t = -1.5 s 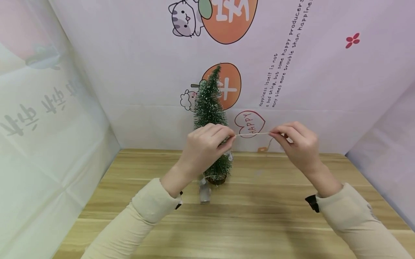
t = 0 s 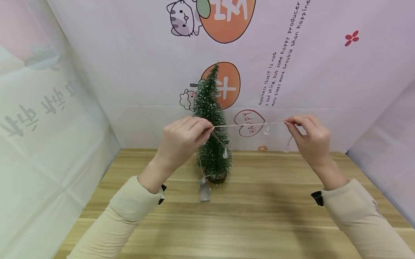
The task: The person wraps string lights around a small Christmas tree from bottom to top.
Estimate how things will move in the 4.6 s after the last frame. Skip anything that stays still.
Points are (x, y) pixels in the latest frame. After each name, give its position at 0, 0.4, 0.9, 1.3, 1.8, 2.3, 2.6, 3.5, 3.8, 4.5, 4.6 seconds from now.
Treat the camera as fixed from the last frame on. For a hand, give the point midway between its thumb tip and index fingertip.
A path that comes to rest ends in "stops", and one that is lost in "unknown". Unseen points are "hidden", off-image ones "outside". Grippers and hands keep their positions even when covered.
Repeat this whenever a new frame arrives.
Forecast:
string lights with clear globe bulbs and battery box: (217, 138) (215, 136) (212, 134) (210, 133) (208, 133) (206, 131) (206, 132) (203, 132) (204, 133) (207, 131) (208, 131)
left hand: (214, 127) (210, 123) (202, 118) (197, 116) (194, 114) (190, 112) (188, 111) (188, 109) (188, 109) (190, 101) (191, 100)
right hand: (293, 120) (307, 113) (317, 106) (327, 99) (332, 88) (333, 74) (330, 64) (320, 49) (321, 46) (316, 26) (316, 24)

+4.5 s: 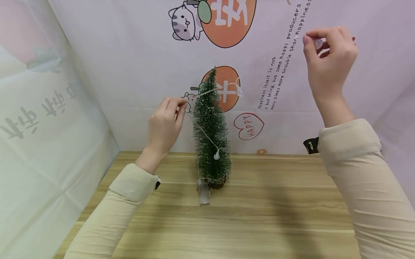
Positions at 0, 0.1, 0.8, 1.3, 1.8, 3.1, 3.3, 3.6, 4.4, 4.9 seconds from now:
left hand: (190, 103) (190, 102) (187, 95) (183, 88) (180, 85) (184, 94) (185, 94) (187, 92) (192, 91) (193, 95)
right hand: (312, 33) (312, 31) (308, 19) (303, 16) (299, 18) (287, 63) (287, 68) (290, 69) (292, 82) (287, 97)

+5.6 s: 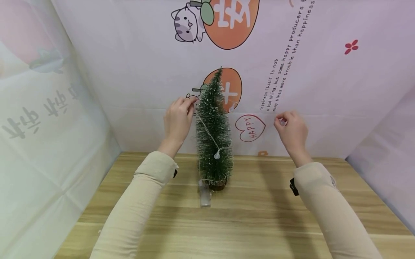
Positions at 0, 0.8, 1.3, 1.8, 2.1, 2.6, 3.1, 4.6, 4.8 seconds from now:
left hand: (199, 102) (198, 107) (196, 105) (196, 105) (197, 106) (196, 107) (197, 107) (199, 116) (202, 118)
right hand: (282, 119) (279, 126) (270, 138) (272, 138) (278, 134) (283, 133) (291, 131) (293, 115) (292, 115)

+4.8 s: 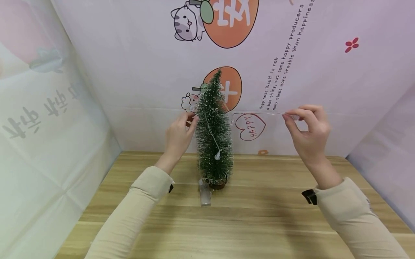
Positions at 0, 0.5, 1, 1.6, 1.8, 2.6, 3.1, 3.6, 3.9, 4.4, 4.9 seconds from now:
right hand: (291, 114) (287, 108) (274, 103) (266, 87) (262, 80) (245, 62) (234, 58) (228, 55) (225, 53) (227, 55) (233, 66)

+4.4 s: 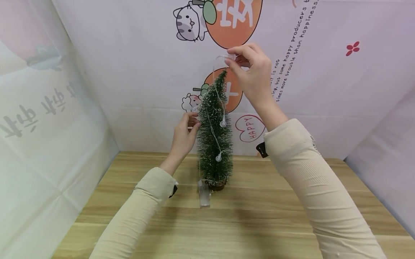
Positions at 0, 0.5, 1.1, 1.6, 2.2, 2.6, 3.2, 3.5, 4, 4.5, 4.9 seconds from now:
right hand: (230, 56) (235, 67) (239, 81) (239, 87) (239, 92) (237, 98) (236, 97) (239, 93) (233, 81) (228, 73) (226, 71)

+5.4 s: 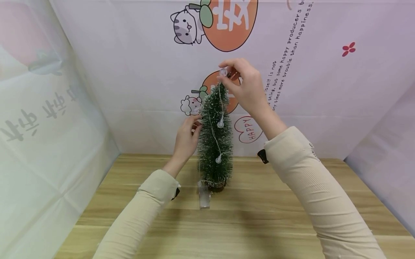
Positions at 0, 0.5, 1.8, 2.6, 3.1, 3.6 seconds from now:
right hand: (223, 71) (224, 71) (230, 86) stops

